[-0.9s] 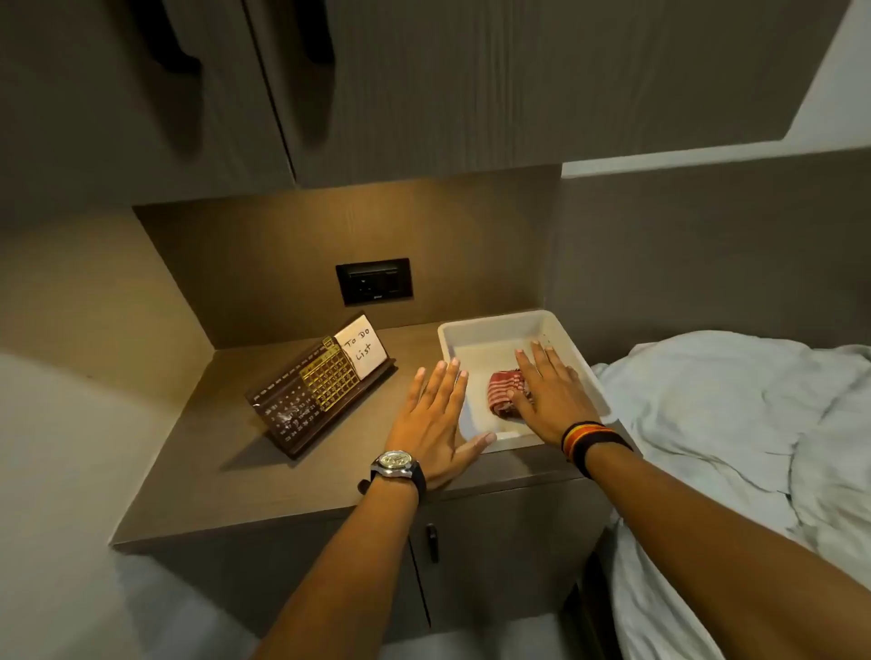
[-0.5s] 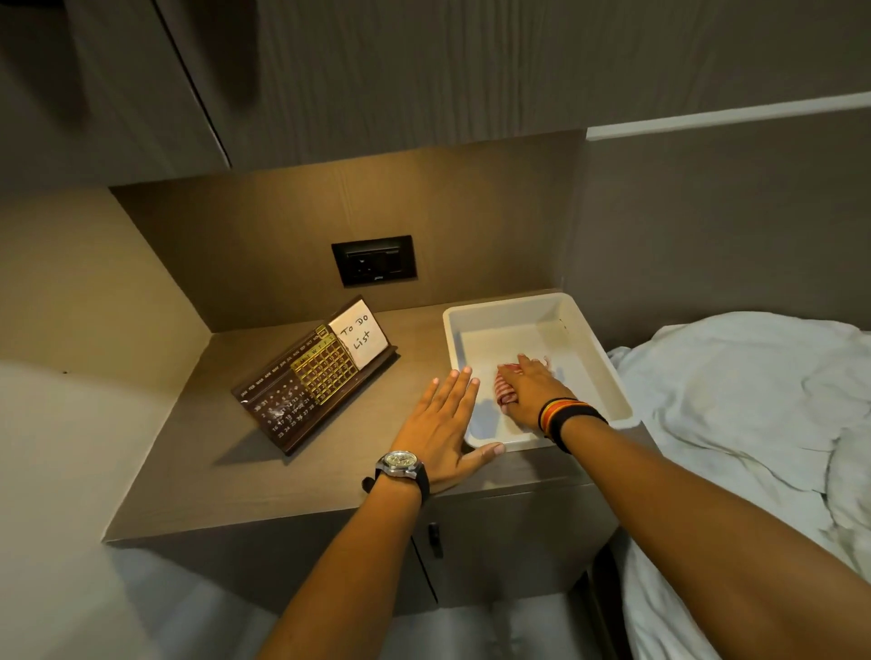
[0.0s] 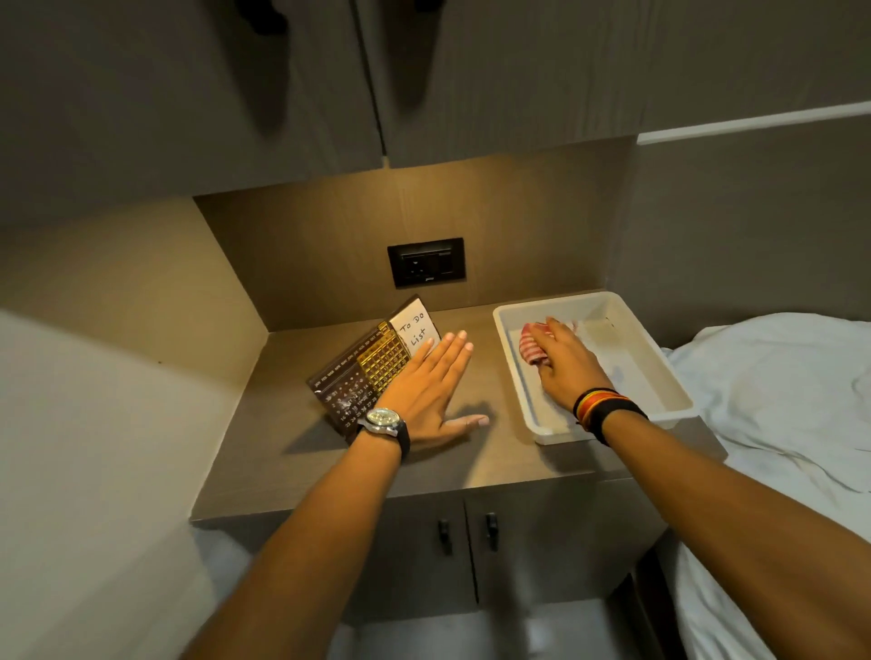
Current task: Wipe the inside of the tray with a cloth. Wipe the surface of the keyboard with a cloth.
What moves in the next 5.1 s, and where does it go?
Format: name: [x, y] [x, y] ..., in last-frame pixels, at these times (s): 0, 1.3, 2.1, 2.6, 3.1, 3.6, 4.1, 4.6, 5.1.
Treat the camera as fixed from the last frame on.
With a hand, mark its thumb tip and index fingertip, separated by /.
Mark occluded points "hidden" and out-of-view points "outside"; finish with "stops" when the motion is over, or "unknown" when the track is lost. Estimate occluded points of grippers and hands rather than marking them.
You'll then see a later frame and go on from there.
red and white striped cloth: [533, 343] [363, 381] [364, 386] [358, 414] [377, 388] [389, 359] [379, 388] [387, 388] [385, 391]
brown keyboard-like desk calendar with to-do note: [377, 365] [387, 361] [393, 360] [396, 360] [395, 361] [388, 365] [395, 361] stops
left hand: [481, 414]/[462, 342] [345, 427]/[361, 331] [362, 430]/[365, 332] [365, 428]/[366, 332] [367, 429]/[366, 332] stops
right hand: [539, 357]/[531, 320] [381, 405]/[387, 364] [379, 411]/[376, 369] [372, 429]/[372, 382] [390, 412]/[389, 368] [406, 377]/[399, 333] [401, 405]/[387, 369] [402, 415]/[397, 368] [404, 416]/[397, 374]

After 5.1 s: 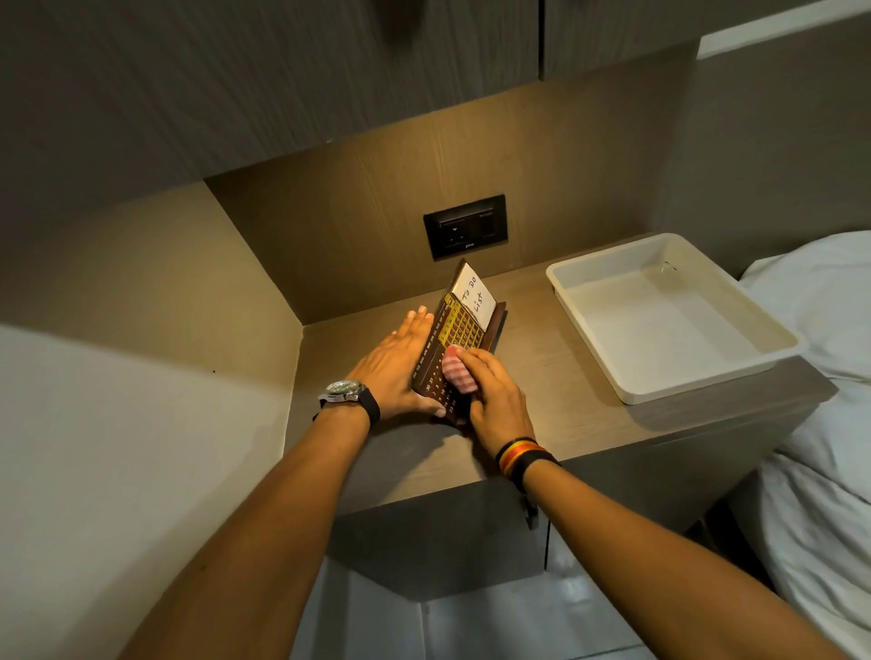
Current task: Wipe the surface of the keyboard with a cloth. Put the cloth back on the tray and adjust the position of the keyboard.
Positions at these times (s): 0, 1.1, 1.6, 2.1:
red and white striped cloth: [459, 372] [647, 304] hidden hidden
left hand: [448, 412]/[426, 310] [631, 347]/[579, 301] [605, 337]/[557, 302] [467, 379]/[403, 396]
right hand: [476, 394]/[462, 351] [651, 314]/[637, 287] [619, 333]/[616, 289] [496, 283]/[493, 273]

